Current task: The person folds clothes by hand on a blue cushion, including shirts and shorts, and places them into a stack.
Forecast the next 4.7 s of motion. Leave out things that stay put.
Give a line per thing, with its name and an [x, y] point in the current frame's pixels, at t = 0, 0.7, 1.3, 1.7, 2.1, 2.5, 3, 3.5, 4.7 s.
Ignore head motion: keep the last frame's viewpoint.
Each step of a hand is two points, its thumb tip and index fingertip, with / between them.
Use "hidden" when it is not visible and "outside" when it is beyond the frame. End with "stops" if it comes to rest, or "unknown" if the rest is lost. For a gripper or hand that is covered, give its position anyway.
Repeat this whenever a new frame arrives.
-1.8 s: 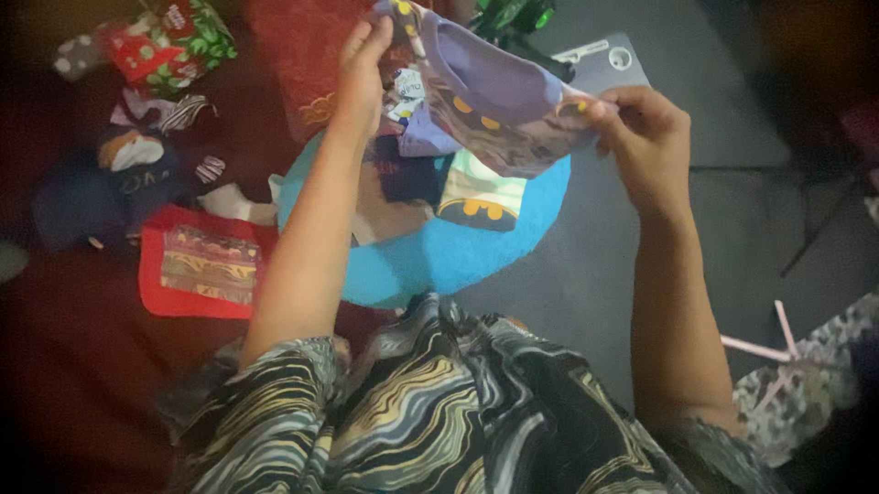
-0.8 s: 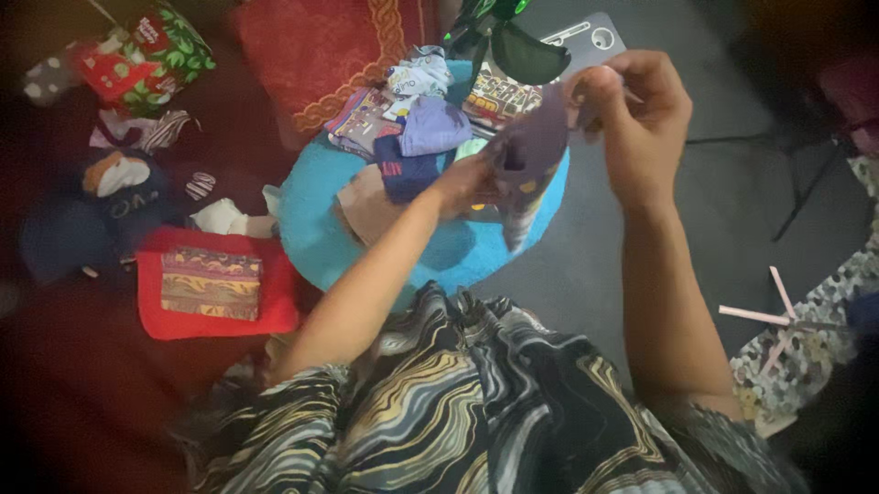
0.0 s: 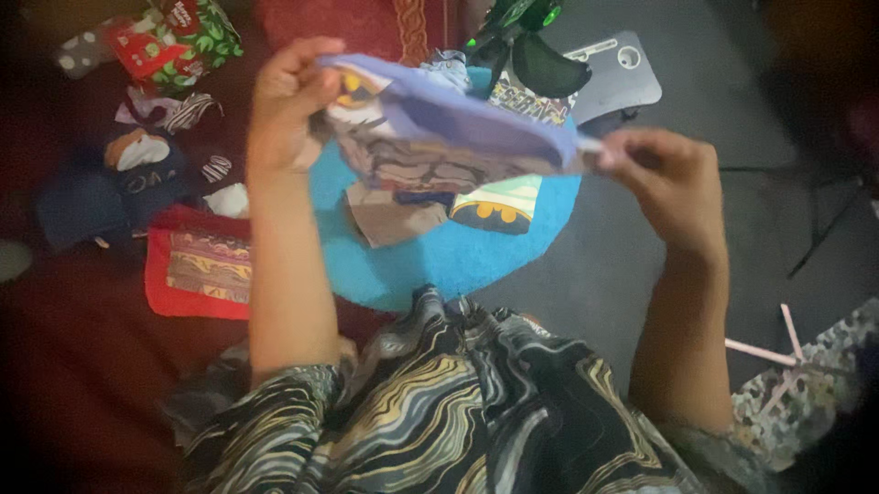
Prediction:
lavender Batman shirt: [446, 134] [442, 161] [436, 202] [437, 211] [430, 211] [431, 210] [416, 222] [411, 221] [425, 218]
left hand: [336, 80]/[335, 47] [367, 93]/[365, 80] [390, 289]/[397, 276] [379, 303]/[381, 295] [370, 256]/[372, 258] [371, 264]/[372, 267] [348, 233]/[342, 211] [349, 230]/[342, 220] [431, 256]/[428, 216]
right hand: [607, 157]/[612, 142] [436, 274]/[436, 265] [478, 267]/[468, 252] [515, 252]/[510, 244] [494, 222]/[504, 227] [509, 214]/[509, 230] [460, 183]/[450, 178] [439, 182]/[439, 169] [464, 190]/[477, 165]

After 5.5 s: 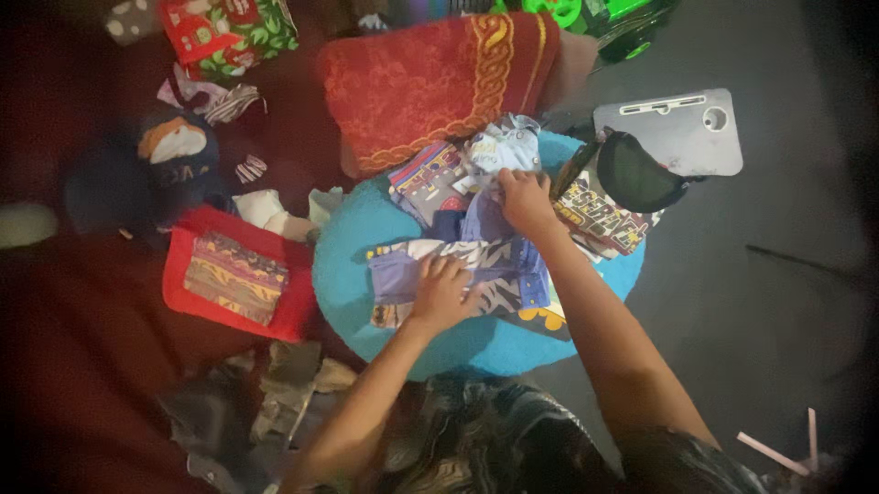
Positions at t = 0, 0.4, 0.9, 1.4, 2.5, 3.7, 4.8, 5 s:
lavender Batman shirt: [464, 279] [467, 317] [467, 317] hidden [455, 272] [456, 292] [440, 290] [449, 293]
lavender shorts: [489, 213] [494, 238] [552, 360] [506, 441] [469, 273] [471, 286] [464, 263] hidden
left hand: [479, 291]/[469, 270] [493, 241]/[477, 191] [546, 284]/[557, 270] [544, 447]/[570, 393] [409, 274]/[397, 260] [480, 316]/[478, 280] [410, 274]/[422, 252] [377, 275]/[414, 264]
right hand: [499, 196]/[500, 182] [503, 238]/[484, 201] [591, 342]/[608, 326] [575, 395]/[594, 362] [528, 261]/[530, 248] [528, 263]/[533, 255] [466, 273]/[491, 247] [407, 306]/[417, 268]

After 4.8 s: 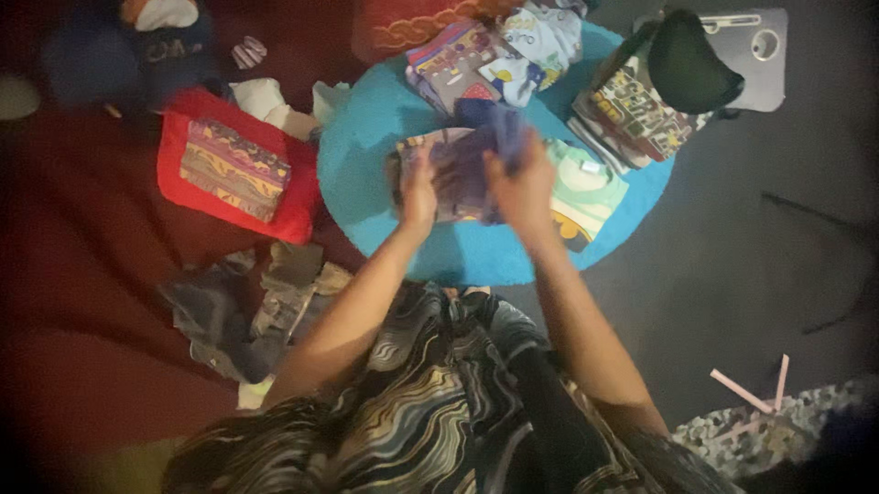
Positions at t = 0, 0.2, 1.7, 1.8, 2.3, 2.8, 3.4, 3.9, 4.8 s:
lavender Batman shirt: [460, 172] [467, 175] [637, 158] [614, 162] [663, 168] [669, 177] [683, 312] stops
striped lavender shirt: [453, 65] [453, 65] [453, 65] [453, 65] [453, 65] [466, 78] [513, 160] [480, 184] [476, 187]
lavender shorts: hidden hidden hidden hidden hidden hidden hidden [527, 166] [535, 189]
left hand: [427, 157]/[439, 139] [390, 155]/[430, 150] [558, 148]/[554, 149] [545, 155]/[529, 151] [500, 109]/[491, 90] [457, 90]/[453, 80] [516, 204]/[496, 153] [425, 151]/[469, 153] [405, 188]/[407, 178]
right hand: [491, 154]/[522, 126] [421, 190]/[436, 149] [623, 170]/[608, 175] [608, 171]/[597, 181] [554, 171]/[579, 143] [551, 180]/[574, 152] [527, 156]/[482, 151] [556, 163]/[536, 164] [551, 184]/[559, 185]

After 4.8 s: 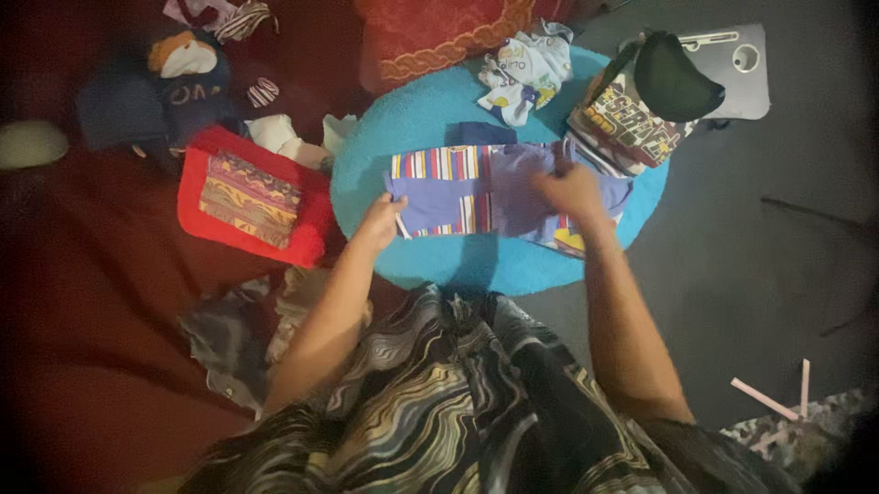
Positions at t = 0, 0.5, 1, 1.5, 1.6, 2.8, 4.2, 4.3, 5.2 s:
striped lavender shirt: [470, 189] [479, 195] [481, 198] [488, 201] [488, 202] [476, 186] [478, 193] [483, 191] [453, 179]
lavender shorts: [525, 185] [463, 40] [464, 76] [464, 76] [464, 76] [464, 76] [464, 76] [464, 76] [485, 126]
left hand: [405, 198]/[407, 189] [400, 195]/[408, 194] [391, 186]/[391, 194] [389, 187]/[388, 189] [390, 186]/[381, 180] [496, 225]/[497, 188] [474, 137]/[473, 122] [470, 115]/[461, 85] [465, 147]/[456, 136]
right hand: [538, 178]/[547, 179] [549, 149]/[554, 149] [555, 189]/[570, 179] [576, 182]/[586, 187] [577, 175]/[594, 169] [548, 173]/[560, 167] [555, 168]/[569, 173] [559, 166]/[571, 171] [477, 143]/[497, 102]

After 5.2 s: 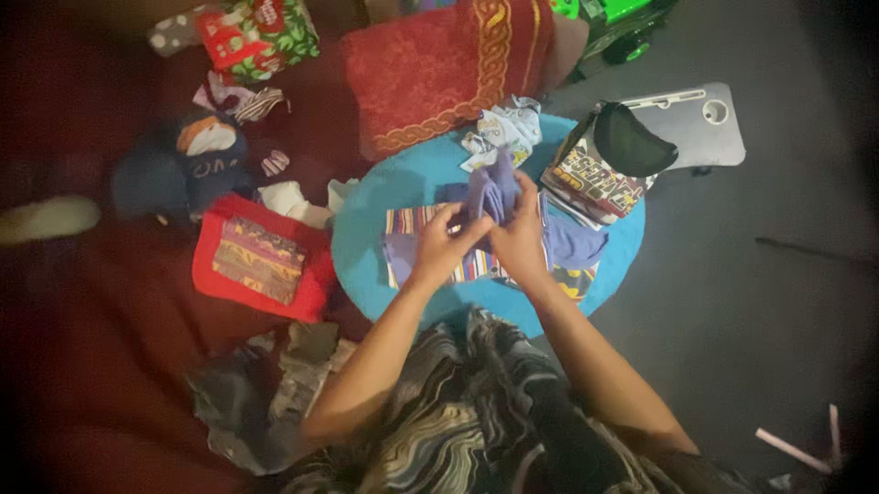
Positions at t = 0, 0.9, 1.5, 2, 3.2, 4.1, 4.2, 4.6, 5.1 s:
striped lavender shirt: [460, 247] [460, 247] [460, 247] [460, 247] [460, 247] [457, 242] [455, 243] [435, 243] [430, 246]
lavender shorts: [492, 195] [464, 264] [438, 266] [456, 209] [465, 227] [472, 244] [470, 242] [457, 242] hidden
left hand: [476, 216]/[466, 206] [456, 283]/[439, 239] [370, 275]/[377, 255] [400, 208]/[387, 200] [400, 212]/[390, 213] [483, 283]/[489, 256] [489, 285]/[488, 252] [465, 259]/[467, 233] [408, 252]/[402, 241]
right hand: [487, 213]/[505, 177] [457, 215]/[454, 195] [488, 257]/[472, 240] [480, 177]/[497, 153] [519, 209]/[516, 212] [524, 229]/[538, 216] [525, 231]/[535, 216] [484, 221]/[500, 209] [400, 256]/[404, 226]

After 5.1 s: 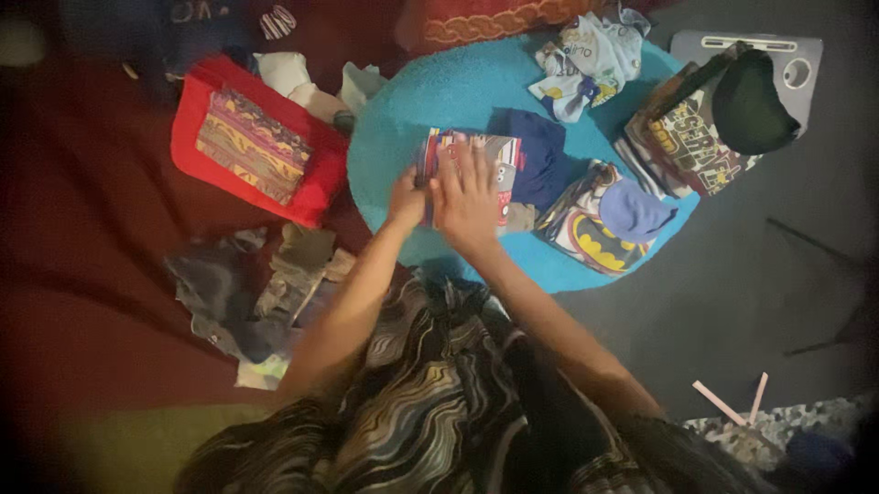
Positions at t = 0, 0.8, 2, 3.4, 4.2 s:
striped lavender shirt: [474, 178] [444, 194] [671, 206] [830, 459] [830, 459]
navy shorts with red lettering: [536, 154] [536, 154] [608, 131] [837, 479] outside
left hand: [438, 176]/[430, 161] [413, 173]/[419, 164] [565, 181]/[568, 141] [499, 200]/[523, 198] [633, 279]/[672, 241]
right hand: [435, 183]/[448, 148] [435, 250]/[433, 221] [617, 176]/[645, 155] [695, 247]/[707, 223] [619, 207]/[788, 140]

